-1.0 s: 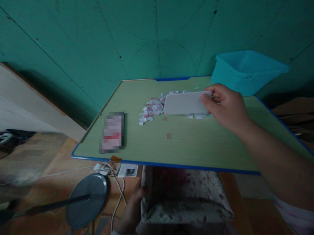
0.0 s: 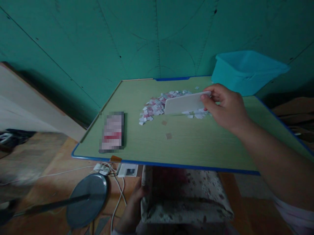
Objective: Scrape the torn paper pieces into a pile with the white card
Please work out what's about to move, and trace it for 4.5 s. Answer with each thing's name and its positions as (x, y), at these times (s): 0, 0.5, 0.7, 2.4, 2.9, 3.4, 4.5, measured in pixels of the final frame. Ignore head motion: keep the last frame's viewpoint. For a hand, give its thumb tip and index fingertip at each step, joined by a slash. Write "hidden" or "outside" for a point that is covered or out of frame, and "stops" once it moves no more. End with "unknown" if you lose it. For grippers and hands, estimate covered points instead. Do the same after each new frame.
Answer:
white plastic card: (186, 104) (185, 103) (184, 107) (184, 104) (184, 103) (185, 104) (181, 108)
left hand: (147, 187)/(145, 178) (149, 186)/(146, 176) (149, 185)/(148, 174) (151, 186)/(152, 170) (150, 186)/(151, 172) (149, 188)/(150, 173) unknown
right hand: (201, 98)/(199, 96) (200, 98)/(198, 97) (199, 99)/(198, 98) (198, 99)/(196, 98) (199, 99)/(197, 97) (200, 98)/(198, 96) (195, 103)/(193, 102)

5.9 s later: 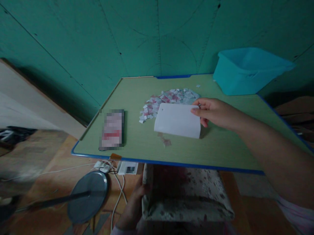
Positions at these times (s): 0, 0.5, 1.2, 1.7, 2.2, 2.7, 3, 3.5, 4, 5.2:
white plastic card: (178, 120) (175, 129) (172, 132) (170, 141) (170, 143) (199, 94) (195, 98) (195, 101) (198, 100) (191, 107)
pink paper scrap: (167, 142) (167, 156) (168, 163) (167, 164) hidden hidden hidden hidden hidden hidden
pink paper scrap: (160, 135) (160, 151) (158, 156) (159, 159) hidden hidden hidden hidden hidden hidden
left hand: (148, 186)/(144, 178) (146, 186)/(144, 178) (145, 182)/(143, 171) (146, 183)/(145, 172) (146, 182)/(145, 173) (145, 186)/(144, 173) (147, 184)/(143, 176) (146, 183)/(149, 172) (147, 183)/(151, 173) (149, 186)/(149, 180)
right hand: (190, 111)/(192, 114) (189, 120)/(190, 121) (187, 124)/(188, 125) (183, 131)/(185, 133) (185, 131)/(186, 131) (215, 84)/(214, 85) (209, 90)/(207, 89) (208, 90)/(207, 91) (212, 87)/(211, 89) (204, 94)/(203, 97)

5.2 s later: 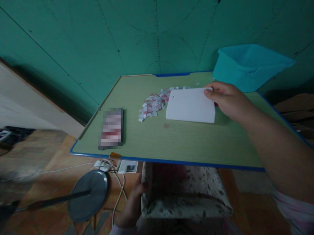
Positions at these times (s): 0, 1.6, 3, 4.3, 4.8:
white plastic card: (191, 105) (172, 142) (182, 95) (188, 99) (185, 107)
pile of torn paper pieces: (158, 102) (158, 102) (174, 98) (163, 98) (163, 98)
pink paper scrap: (166, 125) (158, 161) hidden hidden hidden
right hand: (203, 92)/(202, 95) (185, 133)/(186, 133) (196, 95)/(193, 94) (202, 92)/(203, 94) (199, 97)/(199, 98)

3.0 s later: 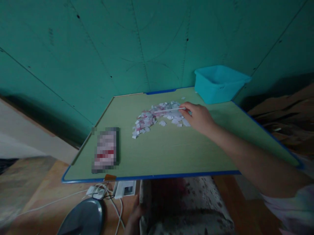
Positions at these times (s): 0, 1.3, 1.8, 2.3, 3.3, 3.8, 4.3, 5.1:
white plastic card: (169, 111) (174, 114) (173, 122) (167, 114) (161, 124) (178, 112) (177, 115) (174, 121)
pile of torn paper pieces: (163, 114) (152, 117) stops
right hand: (181, 110)/(179, 108) (185, 108)/(186, 109) (183, 113)/(183, 113) (179, 114)/(179, 115) (170, 119)/(174, 122) (187, 104)/(189, 108) (186, 105)/(190, 110) (183, 111)/(186, 115)

